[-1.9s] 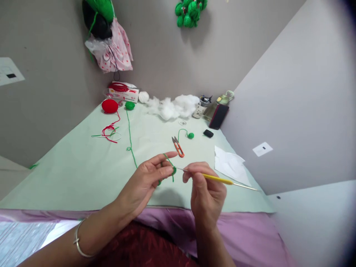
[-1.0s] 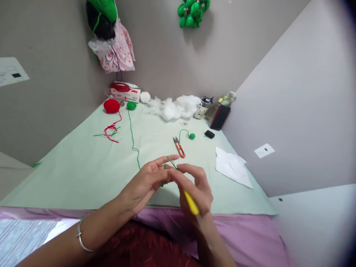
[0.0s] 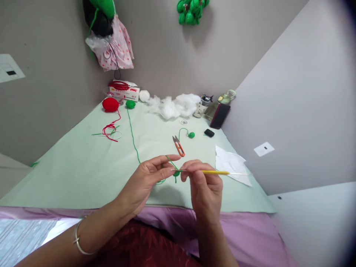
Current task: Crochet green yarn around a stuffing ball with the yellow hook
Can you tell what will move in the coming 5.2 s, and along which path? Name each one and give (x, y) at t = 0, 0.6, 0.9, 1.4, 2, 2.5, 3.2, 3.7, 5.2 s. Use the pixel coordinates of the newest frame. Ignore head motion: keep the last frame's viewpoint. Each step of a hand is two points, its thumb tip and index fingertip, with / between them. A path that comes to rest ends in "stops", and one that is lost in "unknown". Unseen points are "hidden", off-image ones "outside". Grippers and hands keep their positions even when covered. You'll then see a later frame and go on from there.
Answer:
yellow crochet hook: (212, 172) (214, 189) (212, 175) (212, 170) (215, 173) (220, 180) (214, 173) (218, 191) (216, 180)
green crochet piece with yarn: (176, 173) (175, 172) (178, 174) (176, 175) (175, 173) (171, 166) (173, 170) (172, 169) (175, 173)
right hand: (194, 170)/(186, 172) (191, 177)/(182, 172) (192, 171)/(184, 169) (198, 169)/(188, 172) (196, 171)/(187, 171) (193, 172)/(187, 170) (199, 170)/(190, 172) (192, 178)/(183, 178) (195, 173)/(186, 174)

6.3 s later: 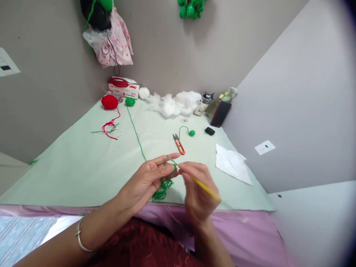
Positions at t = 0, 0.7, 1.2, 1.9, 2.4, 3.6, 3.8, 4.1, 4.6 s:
yellow crochet hook: (206, 188) (210, 175) (213, 167) (226, 178) (223, 178) (193, 195) (218, 186) (208, 176) (223, 178)
left hand: (177, 163)/(179, 153) (178, 169)/(178, 152) (176, 167)/(178, 153) (176, 165)/(176, 163) (177, 165)/(176, 164) (182, 170)/(173, 145) (178, 164)/(180, 153) (180, 170)/(179, 152) (175, 169)/(176, 150)
right hand: (187, 173)/(180, 169) (189, 167)/(183, 165) (198, 164)/(189, 164) (206, 169)/(195, 168) (201, 170)/(191, 169) (182, 175)/(175, 168) (194, 172)/(188, 168) (190, 167)/(183, 166) (200, 173)/(190, 170)

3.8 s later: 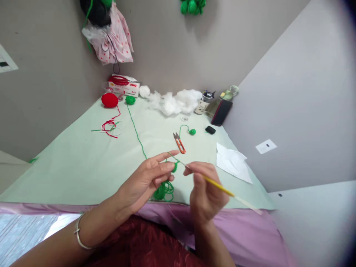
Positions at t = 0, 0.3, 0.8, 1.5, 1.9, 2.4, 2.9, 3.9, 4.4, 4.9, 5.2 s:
yellow crochet hook: (218, 185) (209, 175) (223, 177) (219, 185) (192, 196) (210, 172) (221, 180) (220, 176) (213, 166) (212, 195) (188, 203)
green crochet piece with yarn: (174, 168) (178, 170) (174, 169) (173, 165) (170, 164) (177, 167) (174, 168) (170, 160) (176, 169) stops
right hand: (194, 171)/(188, 167) (190, 166)/(183, 165) (201, 172)/(190, 170) (191, 173)/(183, 168) (182, 173)/(176, 166) (190, 166)/(183, 164) (197, 173)/(187, 168) (194, 167)/(187, 164) (200, 165)/(191, 165) (189, 180)/(180, 174) (181, 178)/(173, 171)

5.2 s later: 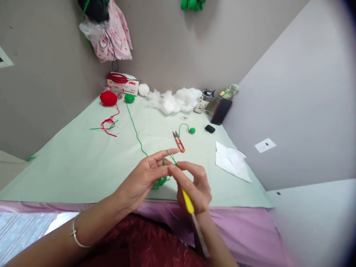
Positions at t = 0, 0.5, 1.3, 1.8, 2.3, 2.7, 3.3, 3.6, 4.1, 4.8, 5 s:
yellow crochet hook: (188, 202) (190, 197) (209, 176) (209, 168) (210, 164) (221, 167) (178, 194) (207, 166) (182, 188) (206, 158) (209, 159)
green crochet piece with yarn: (174, 165) (169, 163) (176, 166) (176, 169) (176, 167) (174, 164) (169, 160) (163, 156) (163, 159) (175, 162) (173, 164)
left hand: (177, 164)/(178, 149) (178, 164)/(179, 150) (178, 165)/(177, 146) (180, 170)/(181, 151) (175, 167)/(176, 147) (174, 162)/(176, 145) (170, 159)/(171, 143) (165, 153)/(168, 142) (172, 155)/(174, 146) (174, 160)/(174, 143) (173, 161)/(173, 145)
right hand: (181, 176)/(173, 169) (181, 173)/(176, 165) (190, 168)/(183, 166) (193, 164)/(184, 165) (197, 161)/(188, 163) (201, 165)/(190, 164) (173, 171)/(164, 162) (188, 162)/(180, 159) (176, 167)/(169, 158) (193, 157)/(185, 157) (196, 159)/(186, 159)

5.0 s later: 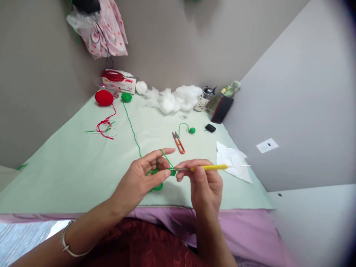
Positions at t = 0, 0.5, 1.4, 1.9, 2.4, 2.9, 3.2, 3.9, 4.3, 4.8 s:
yellow crochet hook: (211, 168) (185, 209) (215, 195) (213, 179) (218, 195) (222, 186) (190, 207) (207, 185) (213, 177) (211, 183)
left hand: (172, 169)/(173, 150) (173, 172)/(172, 153) (178, 170)/(182, 159) (178, 175)/(179, 157) (172, 174)/(176, 157) (175, 171)/(176, 155) (177, 172)/(178, 156) (176, 173)/(177, 155) (174, 174)/(182, 158) (179, 178)/(178, 156)
right hand: (197, 167)/(187, 167) (175, 185)/(168, 177) (191, 180)/(186, 176) (196, 173)/(188, 173) (194, 183)/(184, 180) (197, 177)/(188, 176) (181, 181)/(175, 176) (187, 178)/(180, 176) (197, 172)/(189, 173) (192, 176)/(184, 175)

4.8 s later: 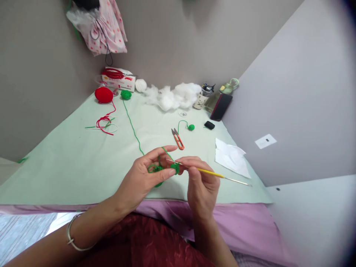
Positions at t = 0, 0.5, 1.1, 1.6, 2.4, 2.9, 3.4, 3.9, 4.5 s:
yellow crochet hook: (208, 172) (218, 171) (221, 180) (196, 188) (204, 196) (213, 168) (192, 202) (208, 177) (209, 171)
green crochet piece with yarn: (175, 168) (173, 169) (170, 163) (172, 172) (173, 166) stops
right hand: (189, 167)/(182, 165) (200, 167)/(189, 166) (195, 171)/(185, 168) (180, 173)/(174, 165) (184, 174)/(180, 169) (200, 165)/(190, 166) (179, 178)/(171, 172) (184, 169)/(177, 166) (190, 164)/(182, 164)

